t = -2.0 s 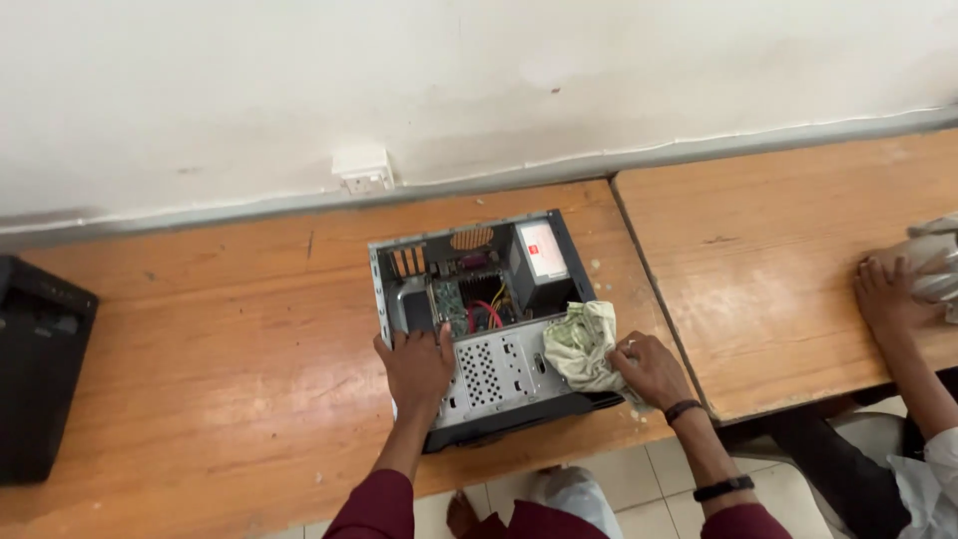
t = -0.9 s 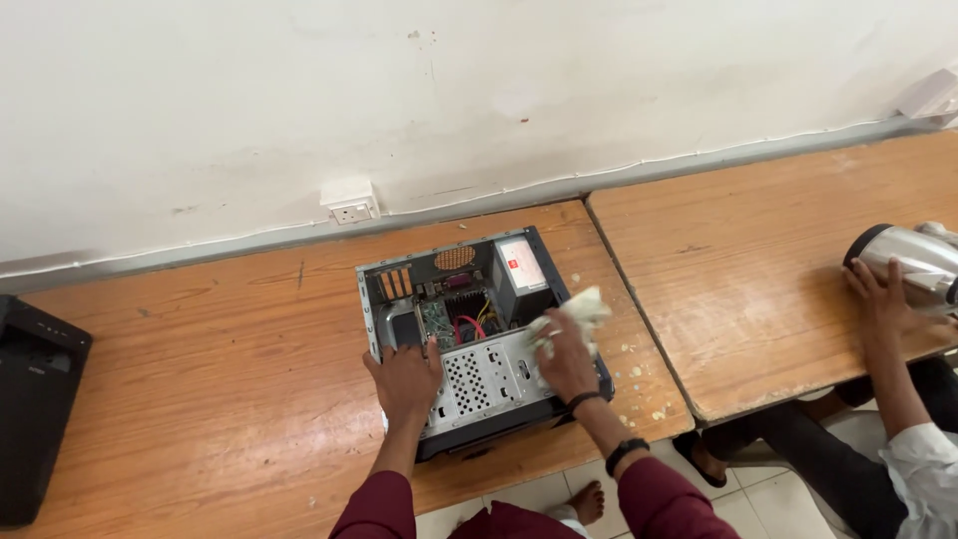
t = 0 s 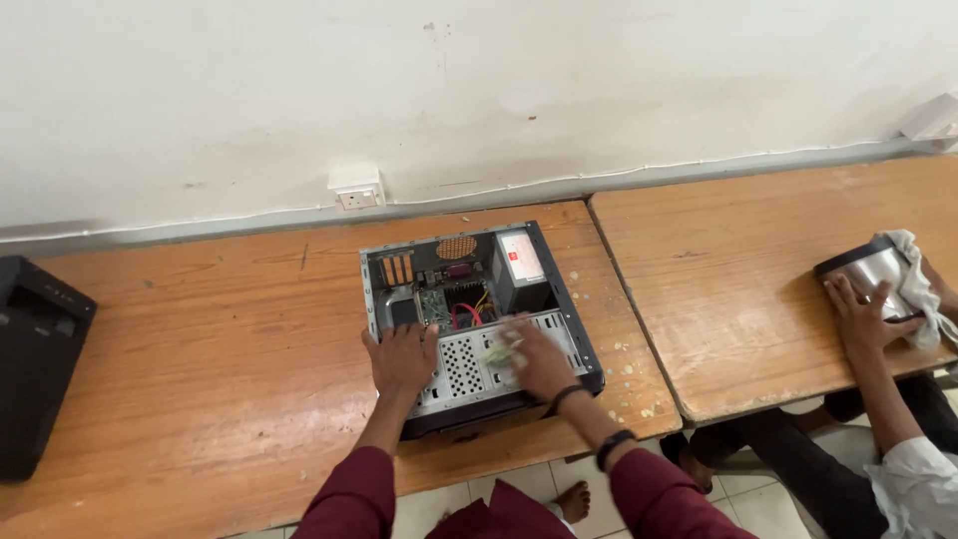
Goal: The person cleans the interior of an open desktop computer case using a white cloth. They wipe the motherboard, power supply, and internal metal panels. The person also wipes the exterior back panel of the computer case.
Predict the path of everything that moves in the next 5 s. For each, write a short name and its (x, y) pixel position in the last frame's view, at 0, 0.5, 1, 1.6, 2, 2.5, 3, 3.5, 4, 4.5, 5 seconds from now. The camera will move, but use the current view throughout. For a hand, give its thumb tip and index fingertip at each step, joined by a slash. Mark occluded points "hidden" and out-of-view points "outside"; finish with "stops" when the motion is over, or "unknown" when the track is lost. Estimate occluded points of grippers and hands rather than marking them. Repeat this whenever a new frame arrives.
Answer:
white cleaning cloth: (506, 349) (456, 359) (504, 327) (535, 338) (500, 356) (460, 374) (535, 355) (565, 357) (466, 380) (480, 375) (554, 346)
left hand: (432, 327)/(419, 330) (434, 369)/(428, 341) (431, 356)/(428, 332) (429, 355)/(425, 332) (421, 354)/(420, 334) (418, 355)/(416, 337) (415, 354)/(411, 343) (411, 355)/(409, 343) (411, 356)/(408, 341) (413, 359)/(410, 347) (412, 362)/(409, 350)
right hand: (507, 356)/(498, 335) (454, 363)/(448, 341) (496, 334)/(493, 315) (533, 344)/(525, 325) (500, 364)/(490, 350) (462, 377)/(454, 361) (534, 355)/(531, 343) (557, 360)/(556, 349) (462, 379)/(460, 372) (481, 379)/(475, 361) (556, 353)/(559, 325)

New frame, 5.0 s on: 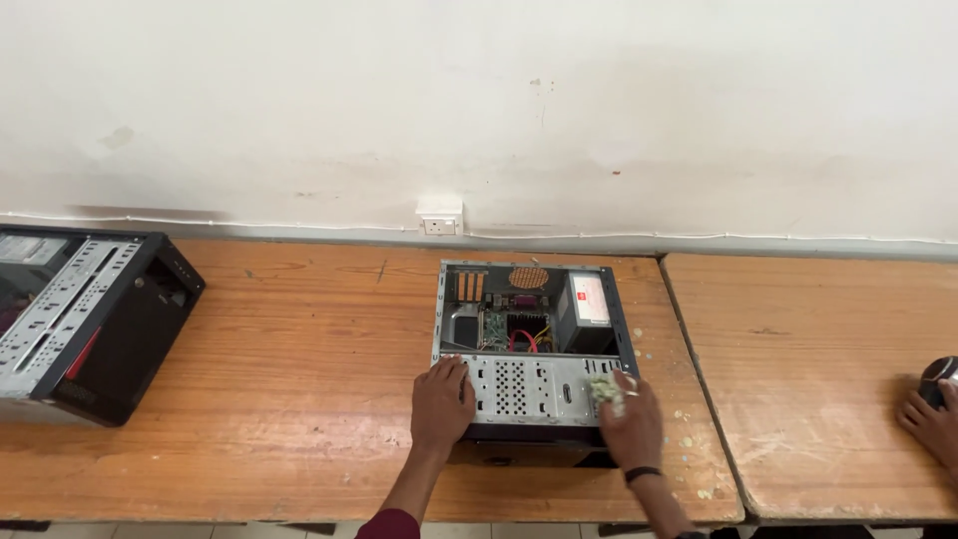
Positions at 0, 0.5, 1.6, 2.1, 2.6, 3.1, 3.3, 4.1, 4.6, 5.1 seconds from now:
white cleaning cloth: (608, 392) (577, 397) (570, 381) (611, 373) (535, 382) (547, 356) (505, 371) (524, 375) (521, 370) (584, 368)
right hand: (609, 400)/(615, 372) (575, 408)/(580, 376) (563, 391)/(573, 365) (611, 386)/(624, 358) (532, 396)/(528, 360) (536, 358)/(542, 340) (500, 383)/(496, 356) (522, 395)/(515, 364) (525, 385)/(529, 361) (577, 382)/(582, 349)

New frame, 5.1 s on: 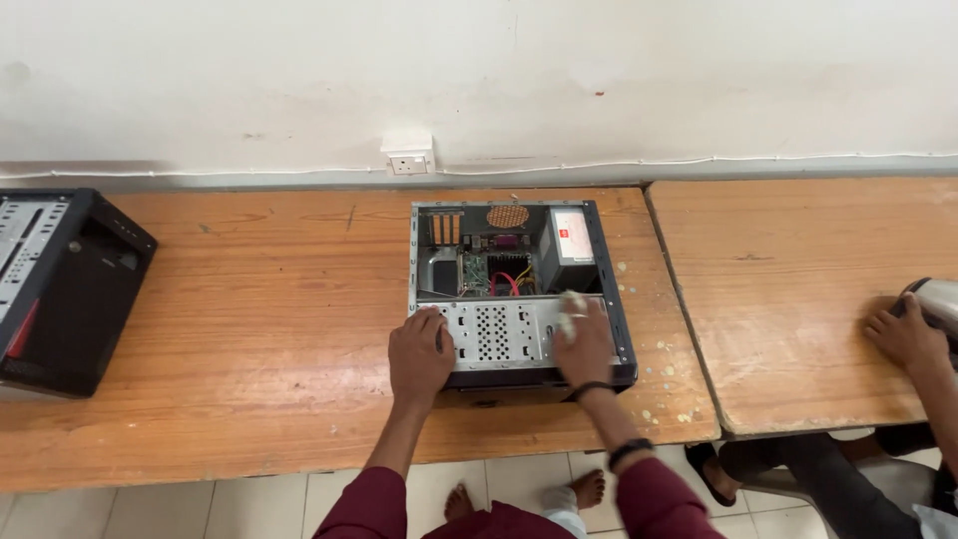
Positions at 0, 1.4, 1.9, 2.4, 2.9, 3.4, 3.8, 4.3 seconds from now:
white cleaning cloth: (570, 314) (536, 305) (448, 329) (497, 327) (494, 329) (464, 317) (530, 323) (534, 357)
left hand: (444, 328)/(443, 321) (446, 330)/(444, 324) (448, 326)/(432, 300) (503, 342)/(500, 307) (513, 352)/(495, 316) (461, 337)/(458, 316) (537, 332)/(518, 303) (531, 366)/(529, 352)
right hand: (563, 329)/(567, 295) (529, 319)/(543, 285) (447, 334)/(440, 306) (499, 347)/(501, 298) (558, 337)/(563, 304) (564, 339)/(566, 306) (565, 339)/(571, 335) (563, 336)/(566, 303)

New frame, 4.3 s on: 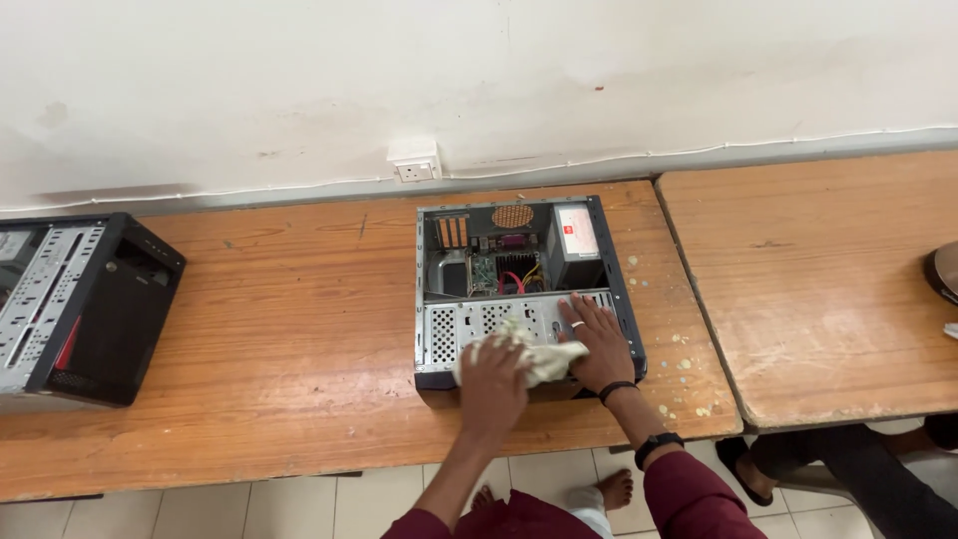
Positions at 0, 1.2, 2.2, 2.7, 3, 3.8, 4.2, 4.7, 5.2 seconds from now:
white cleaning cloth: (531, 355) (512, 361) (534, 365) (526, 363) (539, 364) (538, 364) (507, 362) (503, 369) (540, 357)
left hand: (528, 364)/(526, 350) (504, 357)/(481, 341) (530, 366)/(512, 349) (524, 368)/(508, 349) (540, 370)/(523, 348) (536, 368)/(519, 346) (495, 365)/(481, 347) (491, 368)/(473, 348) (536, 356)/(519, 342)

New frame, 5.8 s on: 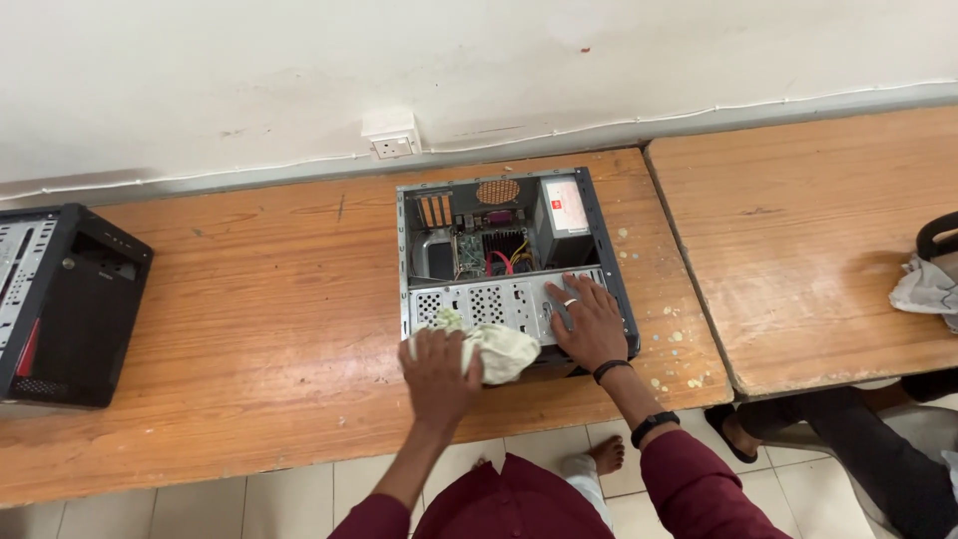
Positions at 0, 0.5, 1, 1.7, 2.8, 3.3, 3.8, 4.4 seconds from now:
white cleaning cloth: (491, 349) (486, 356) (531, 344) (505, 380) (467, 394) (546, 375) (555, 340) (567, 316)
left hand: (475, 351)/(456, 337) (473, 357)/(453, 339) (525, 374)/(533, 338) (484, 393)/(528, 389) (457, 415)/(484, 404) (550, 397)/(573, 377) (547, 327)/(533, 303) (489, 320)/(472, 291)
right hand: (557, 313)/(551, 285) (556, 311)/(550, 284) (556, 309)/(552, 281) (557, 311)/(554, 284) (551, 311)/(549, 284) (547, 304)/(541, 290) (555, 308)/(542, 288) (588, 315)/(591, 291)

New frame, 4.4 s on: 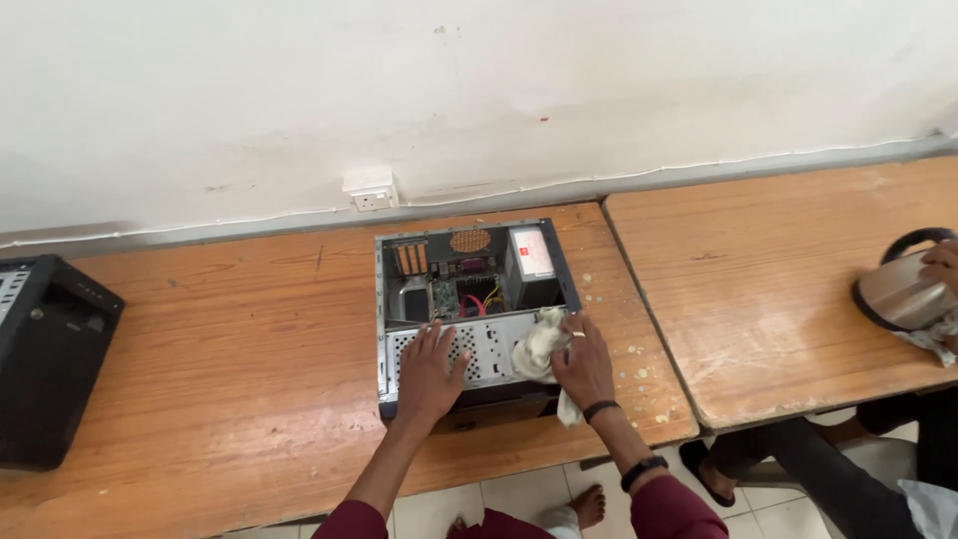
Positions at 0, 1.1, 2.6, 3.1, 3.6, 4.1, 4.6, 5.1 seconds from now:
white cleaning cloth: (542, 350) (503, 360) (565, 333) (521, 365) (585, 314) (583, 335) (562, 277) (583, 337)
left hand: (467, 355)/(451, 328) (459, 360)/(437, 335) (444, 358)/(433, 334) stops
right hand: (562, 349)/(564, 326) (501, 365)/(495, 338) (570, 342)/(577, 318) (528, 374)/(518, 349) (585, 319)/(585, 304) (584, 345)/(582, 345) (560, 287)/(560, 269) (579, 346)/(575, 337)

